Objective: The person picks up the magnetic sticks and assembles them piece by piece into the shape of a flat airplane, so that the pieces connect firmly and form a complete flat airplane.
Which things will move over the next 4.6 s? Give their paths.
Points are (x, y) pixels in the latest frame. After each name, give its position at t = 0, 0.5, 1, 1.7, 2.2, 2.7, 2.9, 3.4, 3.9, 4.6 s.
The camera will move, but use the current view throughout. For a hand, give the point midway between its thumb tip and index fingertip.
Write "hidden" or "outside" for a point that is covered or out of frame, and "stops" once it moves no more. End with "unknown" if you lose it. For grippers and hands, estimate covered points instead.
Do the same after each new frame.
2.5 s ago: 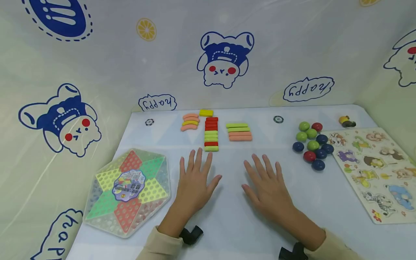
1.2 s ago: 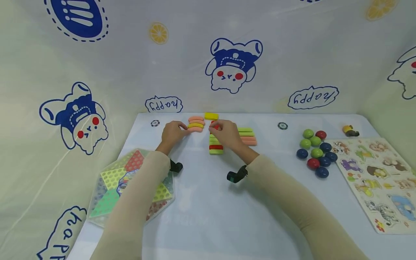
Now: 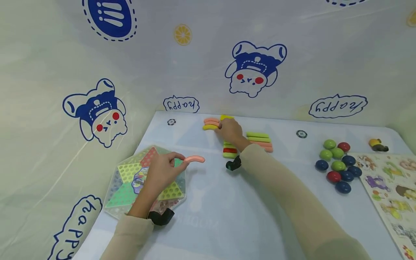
pink curved magnetic stick: (195, 158) (213, 170) (235, 179) (240, 179) (237, 191) (243, 197) (244, 199) (242, 200) (234, 202) (232, 202)
yellow curved magnetic stick: (211, 127) (225, 137) (265, 177) (260, 179) (256, 178) (255, 181) (254, 180) (245, 177) (238, 179) (237, 178)
left hand: (186, 162) (204, 174) (226, 183) (241, 176) (242, 180) (243, 183) (246, 183) (245, 179) (242, 181) (241, 179)
right hand: (216, 131) (232, 141) (272, 185) (264, 182) (257, 180) (254, 181) (254, 180) (258, 182) (244, 162) (235, 158)

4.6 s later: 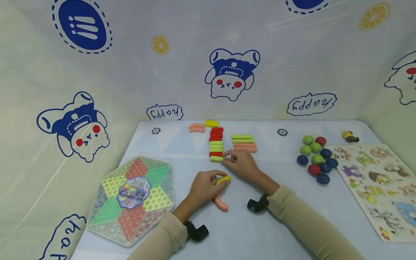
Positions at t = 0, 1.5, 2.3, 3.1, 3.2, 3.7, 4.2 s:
short green magnetic stick: (217, 159) (238, 180) (236, 191) (241, 183) (241, 183) (239, 182) (234, 181)
right hand: (221, 161) (242, 184) (236, 189) (245, 186) (245, 186) (244, 184) (279, 181)

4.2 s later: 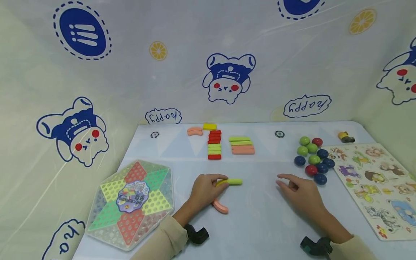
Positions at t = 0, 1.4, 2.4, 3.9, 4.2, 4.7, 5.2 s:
dark blue magnetic ball: (320, 179) (312, 177) (246, 178) (240, 183) stops
short red magnetic stick: (214, 157) (214, 157) (214, 157) (213, 157) (219, 161) (243, 170) (243, 169)
left hand: (228, 183) (228, 183) (227, 182) (219, 184) stops
right hand: (277, 181) (312, 177) (244, 180) (214, 159) (221, 162) (243, 164) (245, 170)

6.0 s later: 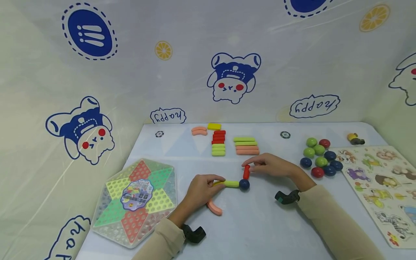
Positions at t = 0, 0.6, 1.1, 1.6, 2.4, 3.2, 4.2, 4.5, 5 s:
red magnetic ball: (317, 173) (317, 173) (317, 173) (317, 173) (316, 173) (295, 171) (246, 160) stops
left hand: (224, 185) (224, 185) (225, 184) (245, 185) stops
right hand: (245, 169) (248, 165) (244, 167) (246, 167) (316, 171) (292, 173) (244, 162) stops

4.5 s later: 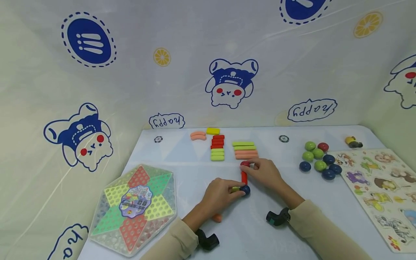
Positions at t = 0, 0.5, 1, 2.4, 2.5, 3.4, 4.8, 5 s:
pink curved magnetic stick: (198, 137) (198, 137) (198, 137) (197, 137) (197, 137) (227, 139) (259, 158) (258, 158)
left hand: (244, 191) (245, 191) (245, 191) (244, 197) (244, 197) (244, 196) (244, 182) (237, 166)
right hand: (242, 167) (245, 166) (244, 166) (203, 138) (204, 138) (233, 143) (263, 160) (263, 160)

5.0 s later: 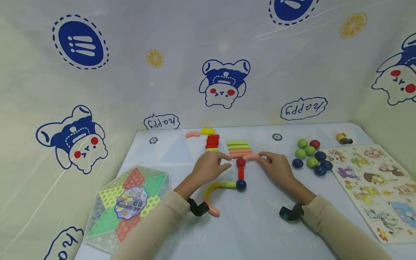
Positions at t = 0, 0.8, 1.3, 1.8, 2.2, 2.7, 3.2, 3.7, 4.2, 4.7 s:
dark blue magnetic ball: (298, 163) (298, 163) (298, 163) (298, 163) (304, 162) (293, 164) (263, 161) (263, 162) (260, 163) (260, 164)
left hand: (231, 165) (239, 163) (239, 163) (244, 160) (246, 161) (245, 161) (245, 162) (242, 164) (237, 166) (238, 166)
right hand: (256, 158) (253, 156) (257, 158) (292, 163) (301, 162) (292, 164) (263, 162) (263, 163) (259, 158) (245, 155)

